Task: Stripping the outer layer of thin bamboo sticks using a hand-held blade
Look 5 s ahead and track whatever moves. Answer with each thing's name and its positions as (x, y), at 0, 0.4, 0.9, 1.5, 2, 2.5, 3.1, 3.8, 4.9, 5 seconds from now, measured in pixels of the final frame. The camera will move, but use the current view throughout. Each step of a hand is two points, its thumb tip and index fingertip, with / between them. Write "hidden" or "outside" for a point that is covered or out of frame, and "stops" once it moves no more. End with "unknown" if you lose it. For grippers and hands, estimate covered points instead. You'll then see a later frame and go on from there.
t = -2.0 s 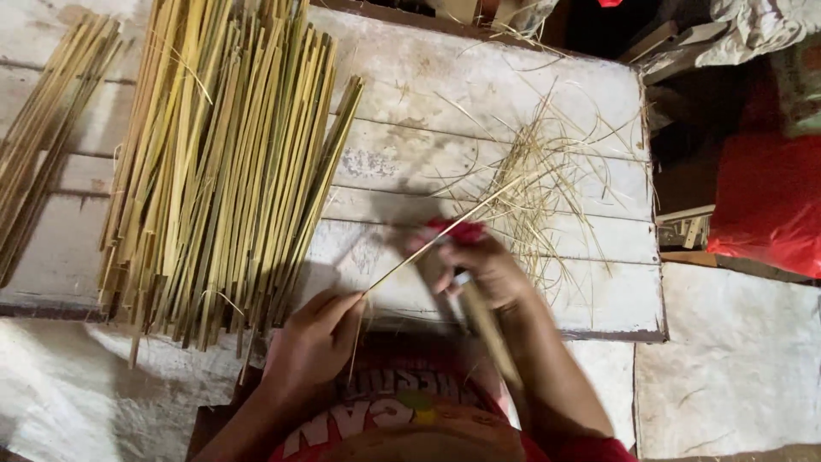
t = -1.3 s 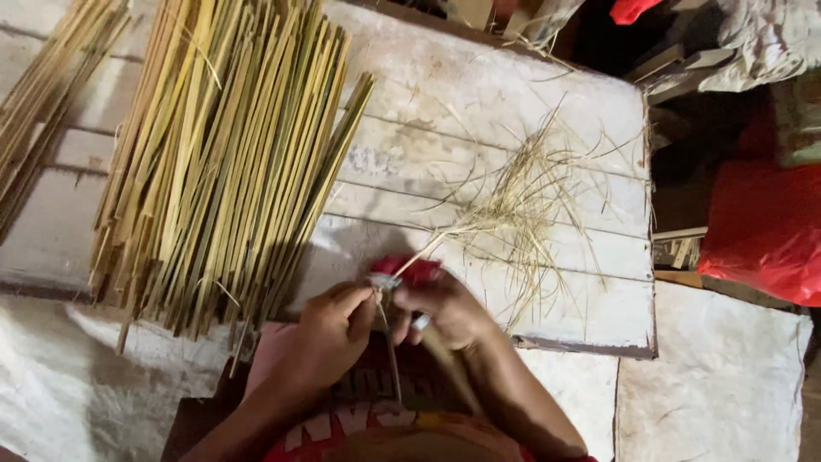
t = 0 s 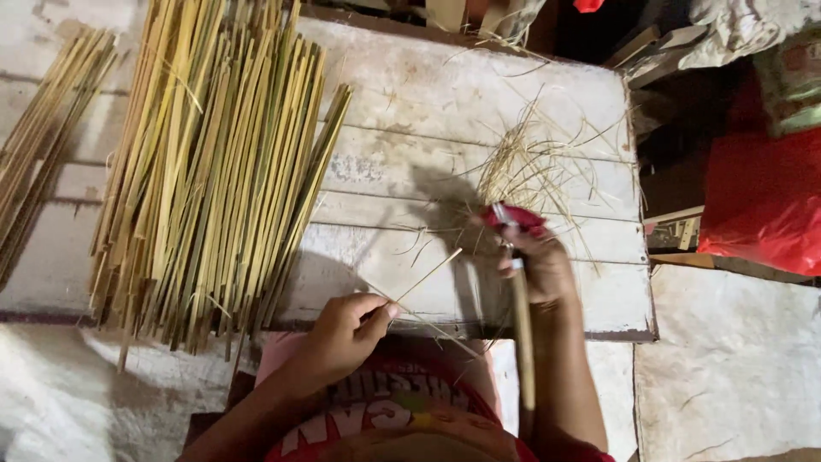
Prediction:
knife with long wooden handle: (520, 303) (522, 314) (519, 316) (504, 320) (508, 298) (506, 296) (531, 279) (438, 345) (466, 324) (477, 317)
thin bamboo stick: (385, 309) (395, 157) (288, 203) (374, 280) (376, 295) (384, 289) (389, 295) (394, 281) (409, 271) (408, 269)
left hand: (396, 308)/(398, 322) (394, 158)/(426, 147) (348, 199)/(371, 190) (377, 324)/(366, 264) (361, 312)/(368, 302) (364, 307)/(371, 299) (371, 314)/(376, 315) (371, 308)/(383, 295) (373, 313)/(386, 299) (377, 308)/(387, 292)
right hand: (506, 230)/(494, 214) (515, 248)/(505, 215) (550, 222)/(487, 215) (487, 246)/(475, 233) (484, 222)/(458, 207) (481, 226)/(457, 208) (519, 194)/(500, 178) (396, 296)/(377, 285) (427, 268)/(406, 256) (435, 255)/(412, 244)

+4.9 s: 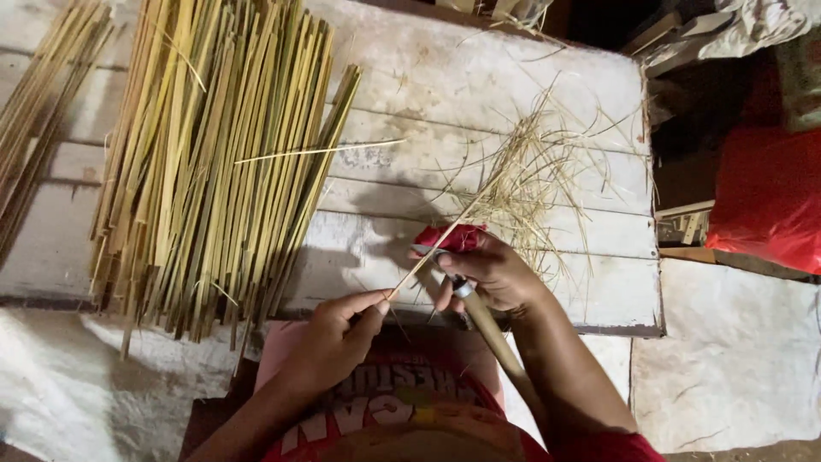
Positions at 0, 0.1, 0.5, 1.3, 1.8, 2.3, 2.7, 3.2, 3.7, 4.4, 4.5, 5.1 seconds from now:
knife with long wooden handle: (480, 320) (492, 313) (475, 333) (505, 303) (505, 292) (502, 297) (450, 335) (455, 333) (487, 319) (466, 324) (492, 314) (517, 311)
thin bamboo stick: (421, 263) (421, 262) (414, 261) (409, 276) (403, 274) (398, 282) (395, 273) (397, 273) (324, 334) (313, 336) (313, 341) (353, 260)
left hand: (383, 306)/(396, 291) (389, 301)/(398, 284) (381, 303)/(400, 292) (377, 306)/(386, 292) (372, 306)/(377, 295) (371, 311)/(379, 306) (372, 297)/(378, 290) (373, 298)/(378, 289) (380, 298)/(389, 291) (373, 297)/(378, 288) (367, 297)/(375, 290) (377, 232)/(383, 224)
right hand: (441, 262)/(418, 249) (451, 249)/(425, 236) (429, 278)/(409, 250) (474, 240)/(450, 219) (477, 228)/(459, 217) (475, 229)/(455, 212) (408, 283)/(395, 271) (415, 280)/(395, 269) (453, 239)/(439, 228) (436, 268)/(409, 245) (467, 245)/(455, 221) (509, 245)/(496, 202)

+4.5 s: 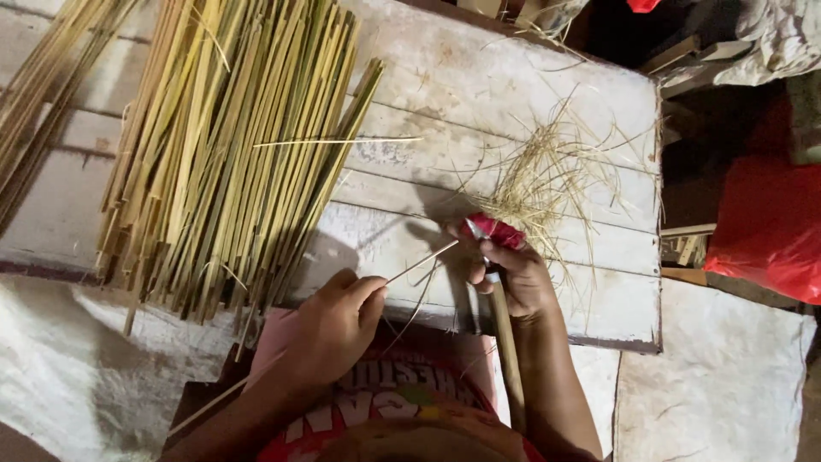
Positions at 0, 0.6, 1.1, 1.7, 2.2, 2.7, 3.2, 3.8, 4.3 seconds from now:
knife with long wooden handle: (502, 318) (527, 317) (530, 317) (543, 299) (487, 329) (457, 330) (497, 317) (487, 320) (524, 298)
thin bamboo stick: (321, 332) (376, 254) (464, 242) (452, 260) (466, 231) (461, 225) (463, 226) (467, 224) (445, 237)
left hand: (378, 293)/(385, 286) (402, 228)/(408, 220) (408, 265)/(419, 247) (373, 316)/(378, 315) (377, 294)/(383, 291) (375, 291)/(378, 290) (375, 292)/(379, 287) (371, 292)/(374, 288) (336, 309)/(340, 301)
right hand: (482, 247)/(470, 222) (525, 251)/(513, 206) (527, 244)/(513, 211) (526, 227)/(501, 208) (451, 262)/(428, 247) (421, 272)/(421, 275) (510, 213)/(464, 215) (474, 212)/(445, 213) (503, 221)/(484, 203)

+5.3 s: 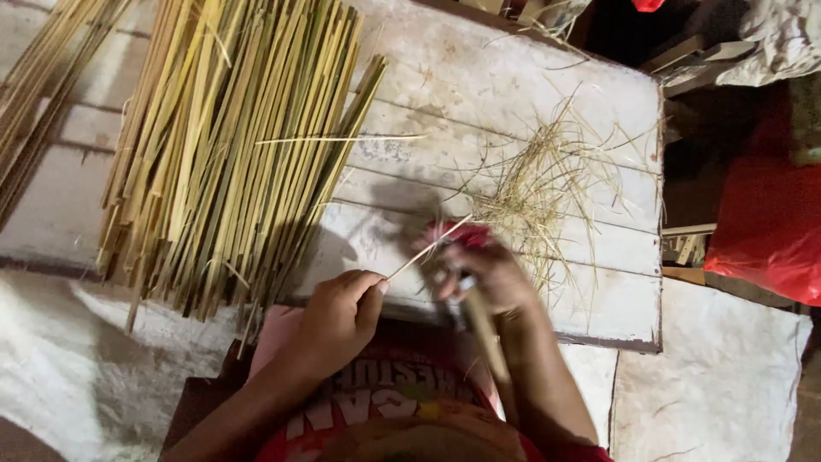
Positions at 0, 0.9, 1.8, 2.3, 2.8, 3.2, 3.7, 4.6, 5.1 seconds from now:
knife with long wooden handle: (478, 318) (449, 246) (440, 246) (524, 323) (586, 340) (585, 347) (534, 328) (573, 290) (580, 283)
thin bamboo stick: (366, 293) (245, 211) hidden hidden hidden hidden hidden hidden hidden
thin bamboo stick: hidden hidden hidden (337, 167) (402, 300) (432, 125) (465, 267) (454, 244) (466, 251)
pile of bamboo shavings: (541, 186) (541, 186) (541, 186) (541, 186) (541, 186) (541, 98) (495, 32) stops
left hand: (383, 281)/(389, 284) (251, 219)/(262, 196) (155, 100)/(86, 46) (315, 217)/(313, 223) (391, 309)/(394, 312) (422, 141)/(423, 151) (429, 285)/(435, 288) (387, 303)/(395, 294) (379, 312)/(389, 311)
right hand: (441, 246)/(425, 248) (414, 163)/(391, 168) (401, 168)/(381, 179) (515, 257)/(502, 238) (603, 270)/(595, 248) (604, 276)/(597, 252) (533, 251)/(522, 229) (566, 196)/(564, 164) (572, 193)/(553, 184)

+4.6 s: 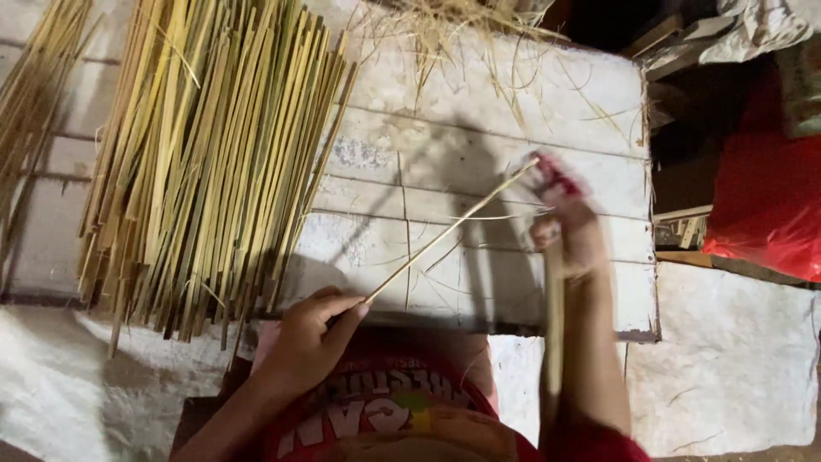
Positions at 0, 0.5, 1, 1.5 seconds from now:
knife with long wooden handle: (554, 282) (562, 275) (510, 292) (525, 293)
left hand: (364, 307)/(375, 297) (356, 316)/(369, 315) (364, 306)/(378, 291) (373, 306)/(372, 286)
right hand: (541, 188)/(536, 155) (548, 184)/(530, 176) (481, 226)/(462, 211) (505, 213)/(489, 202)

